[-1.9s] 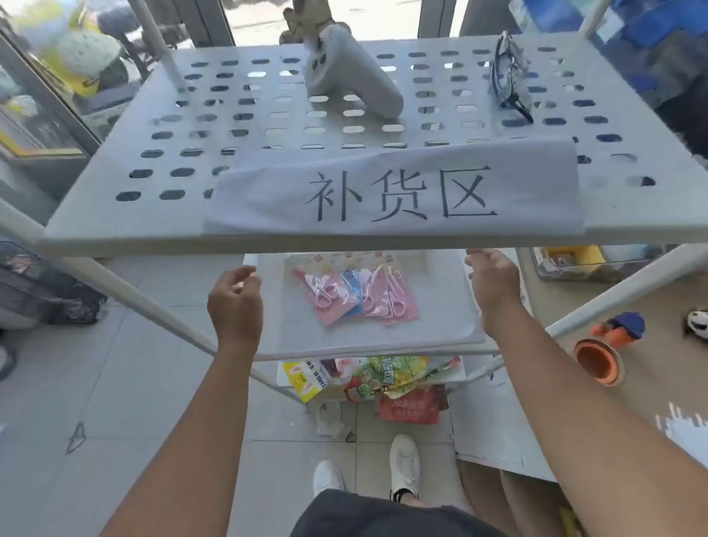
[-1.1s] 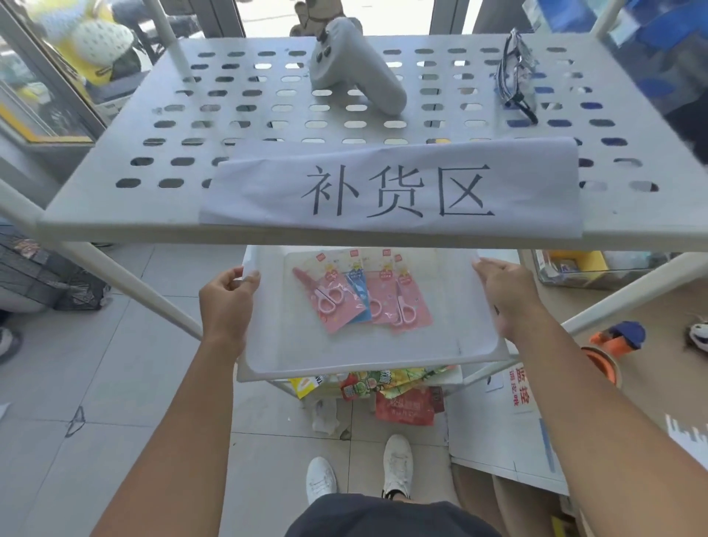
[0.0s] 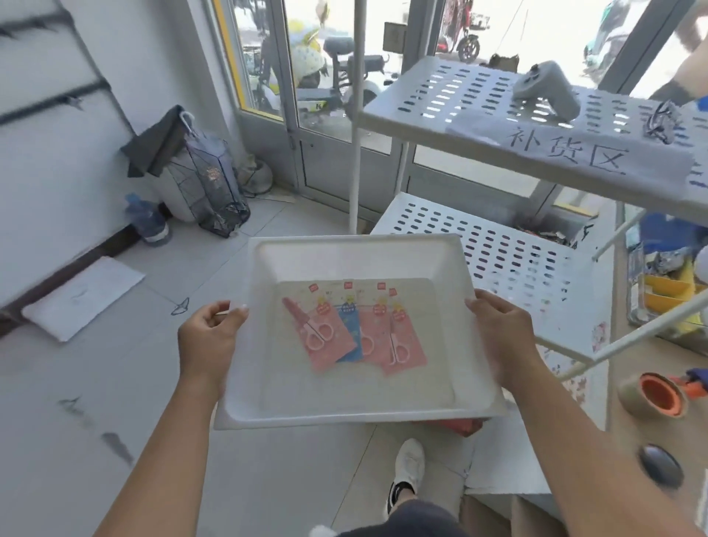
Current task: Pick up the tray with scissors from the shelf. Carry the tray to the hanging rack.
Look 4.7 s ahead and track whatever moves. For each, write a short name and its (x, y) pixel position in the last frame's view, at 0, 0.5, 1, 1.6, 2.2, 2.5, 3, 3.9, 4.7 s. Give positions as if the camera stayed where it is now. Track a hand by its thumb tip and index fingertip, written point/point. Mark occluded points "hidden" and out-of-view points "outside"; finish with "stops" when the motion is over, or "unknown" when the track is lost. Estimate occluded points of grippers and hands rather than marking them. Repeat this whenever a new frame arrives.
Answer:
white plastic tray: (357, 330) (132, 402) outside outside outside outside outside outside outside
left hand: (248, 305)/(238, 302) outside outside unknown
right hand: (469, 299)/(466, 290) (237, 302)/(222, 296) outside outside outside outside outside outside outside

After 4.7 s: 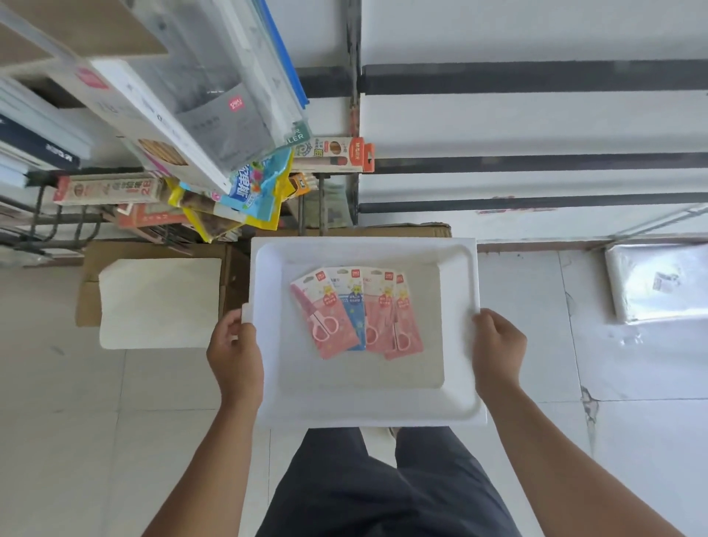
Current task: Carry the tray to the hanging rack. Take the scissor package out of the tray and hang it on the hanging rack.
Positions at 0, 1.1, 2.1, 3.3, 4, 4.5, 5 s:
white plastic tray: (365, 330) (356, 315) (368, 320) (368, 320) (368, 320) (368, 320) hidden
pink scissors package: (325, 313) (325, 313) (323, 311) (286, 300) (460, 220) hidden hidden
blue scissors package: (352, 310) (352, 310) (352, 310) (383, 291) (682, 173) hidden hidden
left hand: (248, 326)/(250, 312) (255, 317)/(252, 302) (326, 309)/(319, 309) (271, 300)/(268, 285) (556, 283)/(645, 206) unknown
right hand: (480, 327)/(492, 342) (457, 311)/(468, 289) (373, 309)/(367, 298) (381, 301)/(380, 285) outside unknown

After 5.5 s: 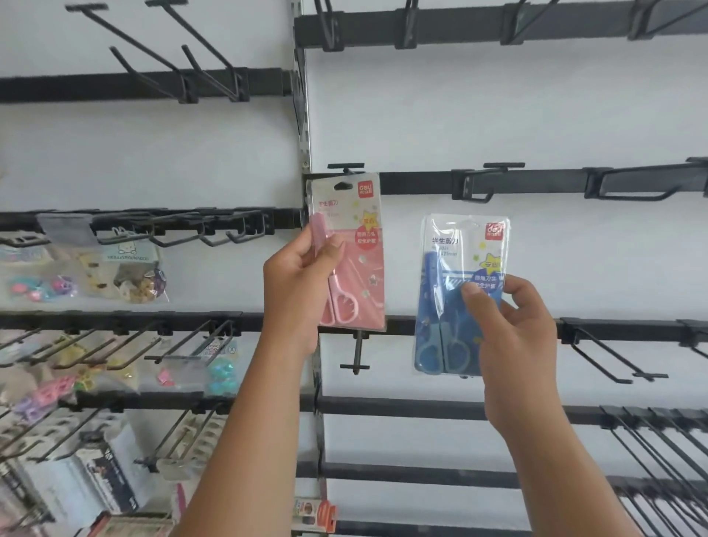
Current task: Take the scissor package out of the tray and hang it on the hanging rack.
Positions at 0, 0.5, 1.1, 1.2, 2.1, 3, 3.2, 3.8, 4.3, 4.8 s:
pink scissors package: (348, 252) (353, 265) (366, 252) stops
blue scissors package: (461, 296) (457, 298) (493, 255) (491, 257) (486, 256) (481, 260) stops
left hand: (340, 239)/(338, 214) (343, 244)/(348, 236) (342, 255)/(321, 240) (350, 264)/(335, 250) (362, 291)/(352, 289) (360, 311)/(344, 295) (364, 337)/(348, 316) (299, 505)/(286, 480) outside outside
right hand: (470, 284)/(475, 285) (465, 287)/(470, 288) (505, 246)/(511, 247) (502, 245)/(507, 245) (500, 243)/(499, 249) (490, 272)/(530, 240) (479, 319)/(495, 286) (360, 508)/(363, 475) outside outside

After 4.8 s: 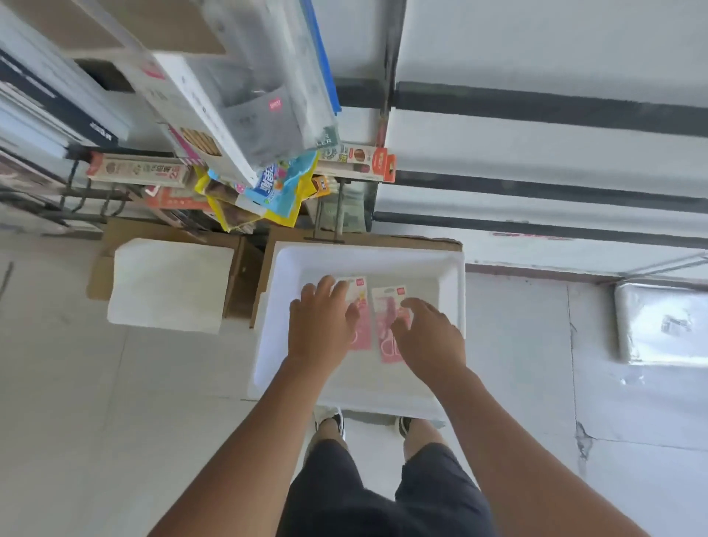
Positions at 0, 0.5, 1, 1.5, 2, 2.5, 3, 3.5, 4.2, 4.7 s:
pink scissors package: (354, 312) (351, 311) (361, 316) (339, 302) (336, 253) hidden hidden hidden hidden hidden
pink scissors package: (391, 323) (393, 320) (394, 321) (395, 314) (464, 282) hidden hidden hidden hidden hidden
left hand: (356, 303)/(344, 288) (364, 324)/(335, 307) (354, 330)/(344, 320) (337, 317)/(340, 302) (329, 273)/(333, 245) unknown
right hand: (404, 314)/(404, 297) (386, 337)/(413, 316) (389, 338)/(402, 320) (400, 313)/(400, 314) (496, 266)/(473, 288) unknown

